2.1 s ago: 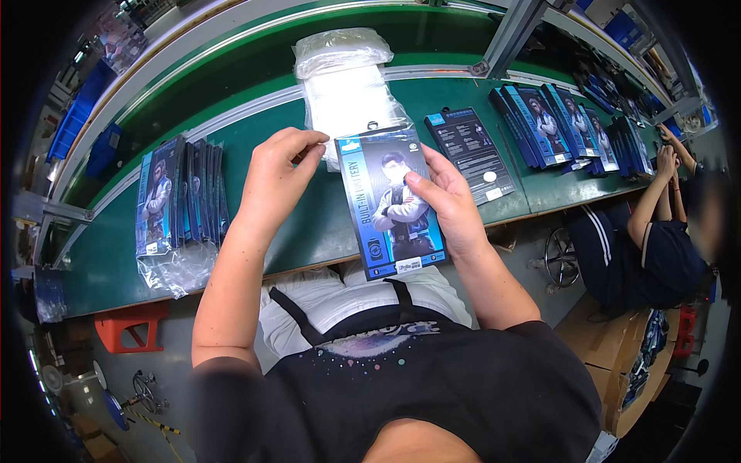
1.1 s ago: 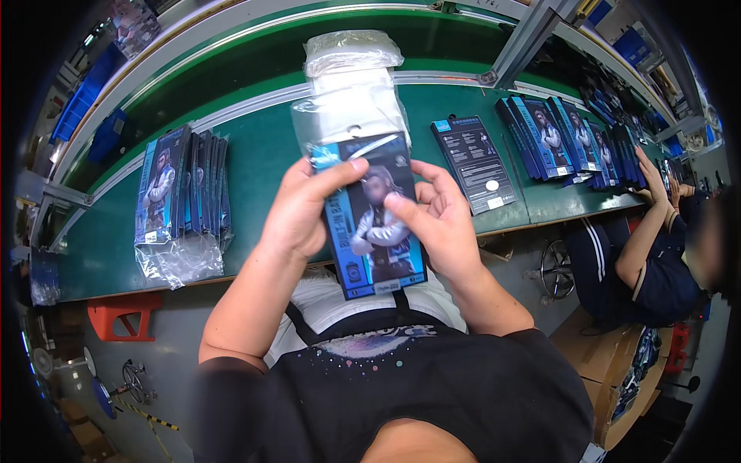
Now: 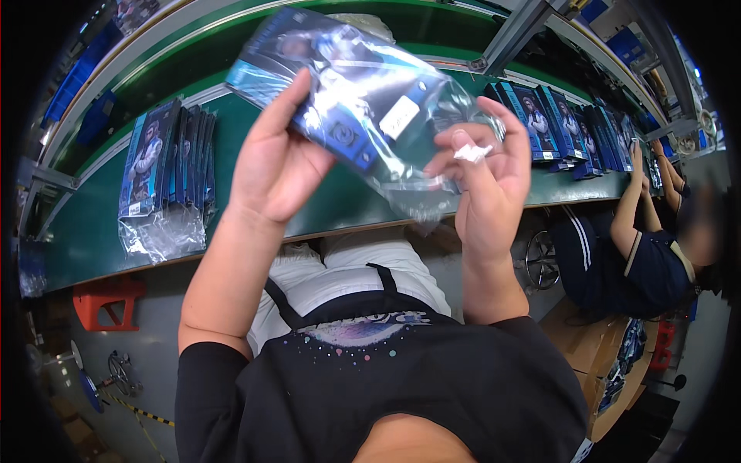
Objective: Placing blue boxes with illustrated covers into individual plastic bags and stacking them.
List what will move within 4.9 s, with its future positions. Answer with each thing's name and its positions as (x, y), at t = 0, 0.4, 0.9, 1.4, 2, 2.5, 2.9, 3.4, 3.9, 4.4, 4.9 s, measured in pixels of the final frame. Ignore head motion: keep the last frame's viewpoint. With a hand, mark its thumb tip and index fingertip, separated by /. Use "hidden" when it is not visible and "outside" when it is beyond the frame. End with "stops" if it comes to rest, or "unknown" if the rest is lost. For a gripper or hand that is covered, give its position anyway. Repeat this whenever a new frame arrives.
blue illustrated box: (336, 87) (298, 83) (295, 105) (344, 120) (143, 139) (139, 159) (142, 149) stops
blue illustrated box: (457, 140) (457, 140) (457, 140) (457, 140) (457, 140) (457, 140) (457, 140) (457, 140) (472, 147) (384, 195) (383, 175)
stack of bagged blue boxes: (169, 168) (169, 168) (169, 168) (169, 168) (169, 168) (164, 175) (163, 169) (176, 154) stops
clear plastic bag: (370, 116) (333, 101) (315, 126) (344, 126) (143, 147) (138, 181) (146, 170) stops
left hand: (294, 74)/(339, 63) (269, 76)/(297, 63) (272, 93)/(295, 84) (370, 170)/(283, 87) (158, 154)/(114, 135) (103, 138)/(145, 141) (99, 147)/(140, 145) (109, 243)/(112, 207) (341, 125)/(353, 117) (344, 121)/(350, 111) (314, 113)/(317, 105)
right hand: (459, 137)/(477, 104) (393, 164)/(378, 143) (430, 150)/(405, 137) (336, 219)/(335, 189) (304, 235)/(293, 183) (168, 119)/(199, 124) (175, 96)/(186, 122) (385, 93)/(426, 60) (507, 129)/(473, 114) (409, 149)/(376, 127) (394, 135)/(378, 108)

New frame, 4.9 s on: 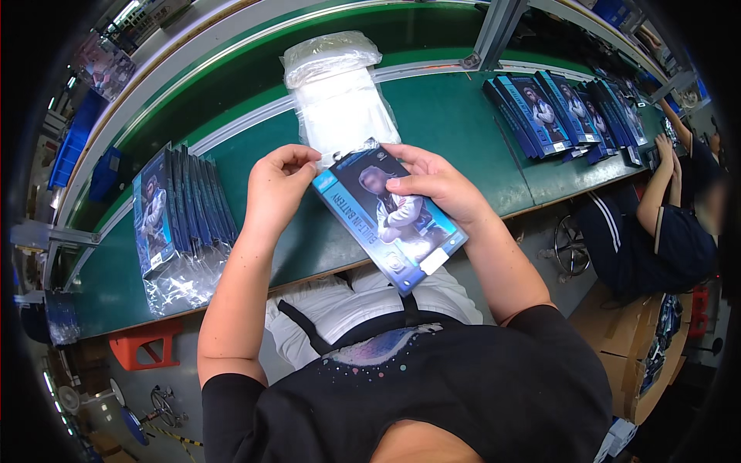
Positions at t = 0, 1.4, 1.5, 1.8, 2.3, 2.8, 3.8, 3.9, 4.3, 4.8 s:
blue illustrated box: (390, 216) (489, 145) (504, 150) (415, 206) (290, 225) (146, 198) (150, 202) stops
blue illustrated box: (537, 113) (537, 113) (537, 113) (537, 113) (537, 113) (537, 113) (537, 113) (537, 113) (537, 113) (520, 124)
clear plastic bag: (344, 118) (487, 174) (518, 173) (406, 228) (276, 243) (148, 211) (154, 223) stops
folded bundle of clear plastic bags: (330, 54) (330, 54) (330, 54) (330, 54) (330, 54) (330, 54) (315, 44) (319, 41) (318, 61) (331, 60)
left hand: (311, 166)/(313, 156) (382, 230)/(409, 205) (379, 231)/(411, 208) (353, 231)/(383, 209) (222, 291)/(224, 216) (163, 227)/(148, 202) (355, 163)/(352, 132) (354, 158)/(350, 127) (349, 158)/(343, 125) (332, 171)/(333, 149)
right hand: (392, 185)/(373, 151) (479, 190)/(513, 140) (496, 194)/(528, 155) (365, 308)/(330, 302) (408, 156)/(401, 151) (416, 156)/(407, 160) (321, 38)/(324, 36) (325, 29)/(328, 28) (337, 71)/(331, 56) (472, 83)/(494, 55)

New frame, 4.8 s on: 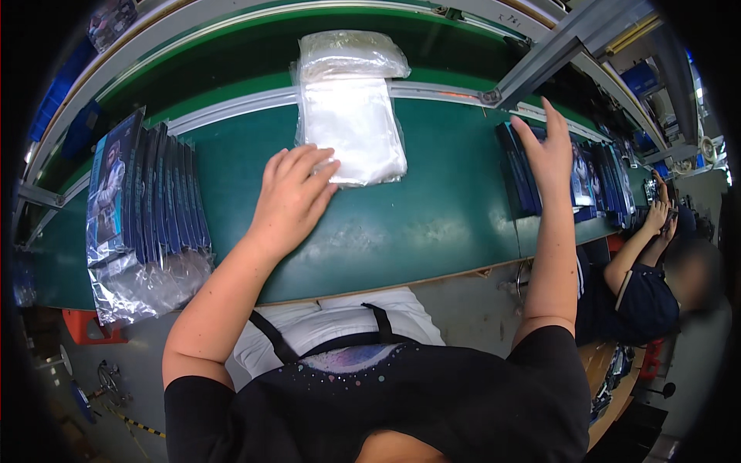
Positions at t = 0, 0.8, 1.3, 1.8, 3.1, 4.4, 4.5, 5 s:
blue illustrated box: (534, 177) (495, 193) (388, 216) (382, 217) (346, 241) (101, 193) stops
blue illustrated box: hidden (480, 185) (480, 185) (480, 185) (480, 185) (480, 185) (477, 182) (474, 215)
clear plastic bag: (351, 130) (351, 130) (355, 113) (352, 112) (320, 170) (103, 198) (102, 224) (102, 224)
left hand: (332, 187)/(339, 161) (329, 165)/(337, 149) (314, 151)/(317, 143) (304, 145)/(308, 139) (313, 157)/(330, 153) (126, 219)/(101, 191) (123, 212)/(93, 185) (338, 177)/(355, 162)
right hand: (508, 123)/(535, 99) (523, 163)/(462, 158) (398, 177)/(370, 152) (386, 177)/(356, 159) (371, 256)/(374, 203) (461, 176)/(501, 157) (449, 185)/(499, 161) (504, 188)/(478, 171)

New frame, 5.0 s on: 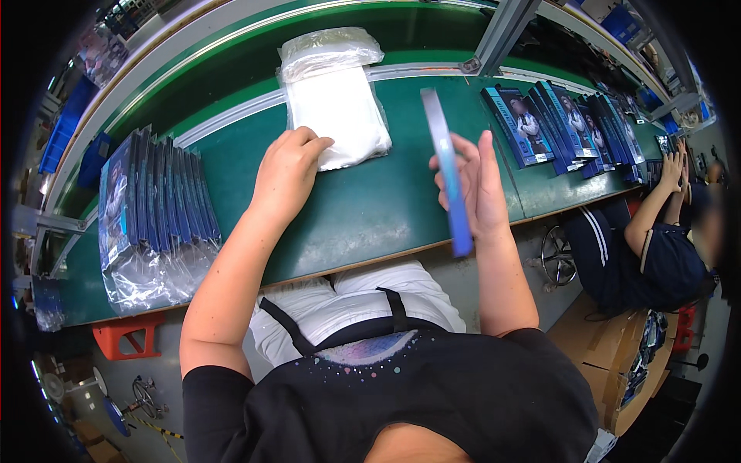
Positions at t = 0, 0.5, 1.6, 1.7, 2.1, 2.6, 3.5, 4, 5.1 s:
blue illustrated box: (446, 171) (371, 187) (351, 210) (345, 219) (361, 82) (423, 172) (116, 178) stops
blue illustrated box: (519, 125) (519, 125) (519, 125) (519, 125) (519, 125) (519, 125) (456, 144) (465, 150) (381, 225)
clear plastic bag: (337, 117) (341, 96) (316, 144) (313, 157) (380, 106) (421, 183) (118, 200) stops
clear plastic bag: hidden hidden hidden hidden hidden hidden (352, 116) (348, 114) (336, 113)
left hand: (314, 158)/(328, 142) (316, 145)/(321, 133) (301, 154)/(311, 143) (295, 149)/(312, 140) (331, 160)/(376, 142) (336, 191)/(360, 184) (142, 171)/(117, 149) (311, 126)/(322, 113) (314, 168)/(327, 152)
right hand: (468, 138)/(447, 131) (375, 151)/(351, 138) (363, 180)/(376, 194) (352, 202)/(360, 197) (412, 185)/(443, 99) (358, 272)/(339, 235) (444, 163)/(474, 128) (480, 147)/(463, 132) (396, 193)/(364, 168)

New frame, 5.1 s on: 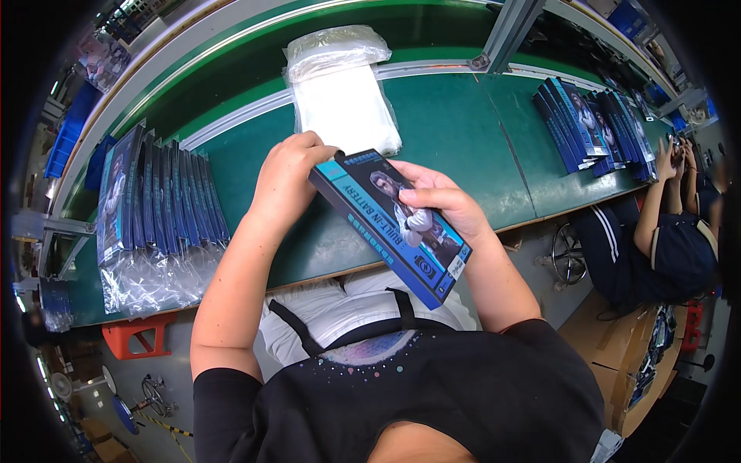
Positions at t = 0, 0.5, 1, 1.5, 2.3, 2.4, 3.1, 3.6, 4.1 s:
blue illustrated box: (391, 226) (380, 199) (372, 197) (350, 220) (367, 160) (191, 116) (109, 180) (103, 203) (103, 203)
blue illustrated box: (581, 117) (581, 117) (581, 117) (581, 117) (581, 117) (581, 117) (566, 96) (522, 115) (483, 102)
stack of blue illustrated boxes: (567, 127) (567, 127) (567, 127) (567, 127) (567, 127) (567, 127) (555, 105) (502, 130) (479, 139)
clear plastic bag: (344, 113) (344, 102) (341, 107) (304, 133) (364, 181) (194, 146) (110, 192) (107, 226) (107, 226)
left hand: (323, 169)/(336, 153) (315, 146)/(319, 138) (307, 155)/(319, 138) (300, 154)/(313, 147) (325, 207)/(338, 159) (179, 223)/(165, 159) (113, 189)/(91, 165) (333, 167)/(342, 154) (328, 164)/(340, 148)
right hand: (406, 196)/(374, 169) (390, 170)/(362, 144) (377, 171)/(379, 135) (357, 216)/(371, 192) (482, 196)/(497, 162) (565, 141)/(577, 131) (592, 107)/(587, 114) (550, 131)/(548, 122) (487, 130)/(515, 88)

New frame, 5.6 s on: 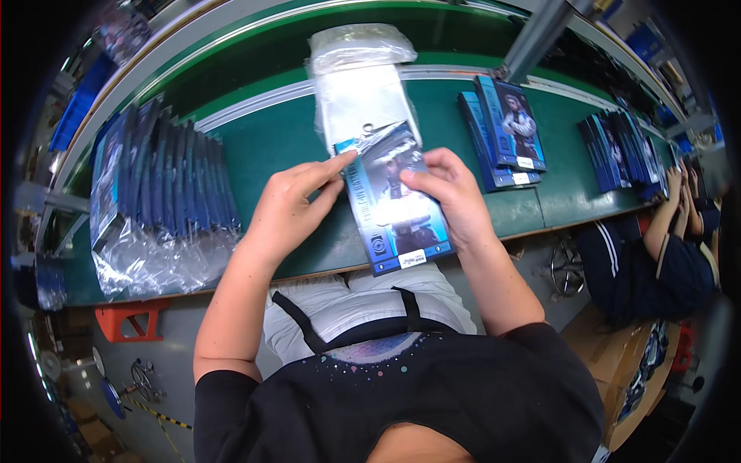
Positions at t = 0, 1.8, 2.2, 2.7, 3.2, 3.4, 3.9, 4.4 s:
blue illustrated box: (394, 199) (108, 165) (96, 181) (112, 173) (112, 176) (113, 185) (115, 215) (107, 207)
stack of bagged blue boxes: (168, 191) (168, 191) (168, 191) (155, 200) (162, 198) (163, 206) (164, 230) (161, 216)
clear plastic bag: (366, 116) (110, 187) (98, 211) (118, 203) (120, 206) (123, 214) (130, 247) (118, 235)
left hand: (336, 183)/(348, 148) (95, 206)/(73, 173) (35, 208)/(52, 202) (63, 154)/(101, 142) (76, 202)/(117, 176) (72, 218)/(113, 188) (68, 260)/(101, 221) (75, 259)/(94, 222)
right hand: (406, 176)/(413, 163) (396, 177)/(388, 169) (168, 168)/(194, 122) (111, 81)/(135, 100) (141, 152)/(172, 159) (144, 165)/(186, 178) (138, 167)/(181, 160) (117, 170)/(169, 140)

